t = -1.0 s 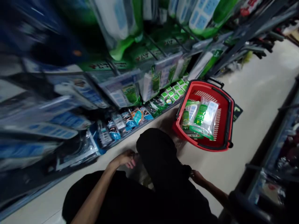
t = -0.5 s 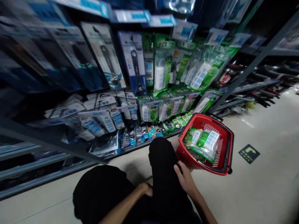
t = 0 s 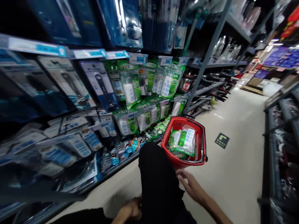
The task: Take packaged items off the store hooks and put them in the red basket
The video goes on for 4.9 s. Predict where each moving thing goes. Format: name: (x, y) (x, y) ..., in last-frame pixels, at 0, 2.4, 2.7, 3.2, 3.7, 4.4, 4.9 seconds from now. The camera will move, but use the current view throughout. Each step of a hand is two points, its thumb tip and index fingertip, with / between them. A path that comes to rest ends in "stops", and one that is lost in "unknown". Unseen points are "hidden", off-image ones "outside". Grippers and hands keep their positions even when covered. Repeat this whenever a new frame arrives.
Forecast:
green and white packaged power strip: (186, 141) (185, 144) (184, 138) (165, 134) (142, 132) (140, 138) (139, 136)
right hand: (180, 175)/(176, 172) (185, 153)/(184, 153) (188, 140)/(187, 139) (172, 106)/(170, 109) (152, 130)/(151, 128) (143, 138)/(143, 135) (142, 137)/(143, 136)

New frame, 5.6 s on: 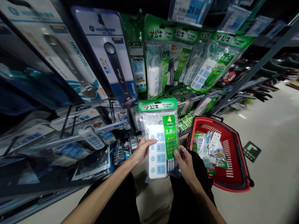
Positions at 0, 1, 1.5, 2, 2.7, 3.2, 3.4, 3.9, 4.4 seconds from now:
green and white packaged power strip: (161, 139) (164, 145) (165, 147) (166, 148) (160, 152) (159, 151) (160, 149) (162, 147) (154, 148)
left hand: (157, 142)/(158, 139) (161, 152)/(158, 150) (159, 155)/(159, 154) (160, 155)/(159, 154) (160, 155)/(157, 155) (158, 151)/(159, 154) (158, 149)/(159, 153) (162, 149)/(160, 152) (157, 149)/(154, 151)
right hand: (175, 152)/(172, 152) (168, 156)/(164, 153) (160, 173)/(161, 173) (161, 175)/(161, 170) (162, 176)/(162, 173) (161, 176)/(162, 176) (162, 175)/(162, 178) (162, 172)/(159, 170) (163, 175)/(162, 174)

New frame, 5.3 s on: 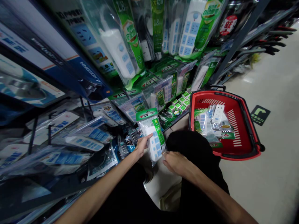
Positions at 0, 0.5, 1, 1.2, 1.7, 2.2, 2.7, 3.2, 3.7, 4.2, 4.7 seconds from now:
green and white packaged power strip: (152, 136) (153, 136) (159, 130) (169, 122) (184, 115) (181, 121) (173, 122) (169, 117) (172, 119) (185, 116) (190, 109)
red shopping basket: (223, 125) (223, 125) (223, 125) (223, 125) (223, 125) (226, 126) (218, 133) (225, 137) (243, 156) (253, 161) (250, 134)
left hand: (153, 135)/(153, 137) (154, 136)/(154, 137) (159, 134)/(159, 136) (168, 129)/(167, 129) (176, 108)/(173, 107) (177, 114)/(177, 116) (169, 116)/(169, 116) (164, 113)/(166, 114) (169, 112)/(169, 113) (181, 113)/(181, 114) (185, 108)/(185, 110)
right hand: (164, 161)/(163, 159) (164, 161)/(164, 159) (165, 135)/(162, 132) (177, 106)/(182, 99) (200, 101)/(200, 103) (231, 146)/(228, 146) (214, 166)/(217, 161) (230, 177)/(233, 172) outside/(298, 195) (270, 218)/(275, 214) outside

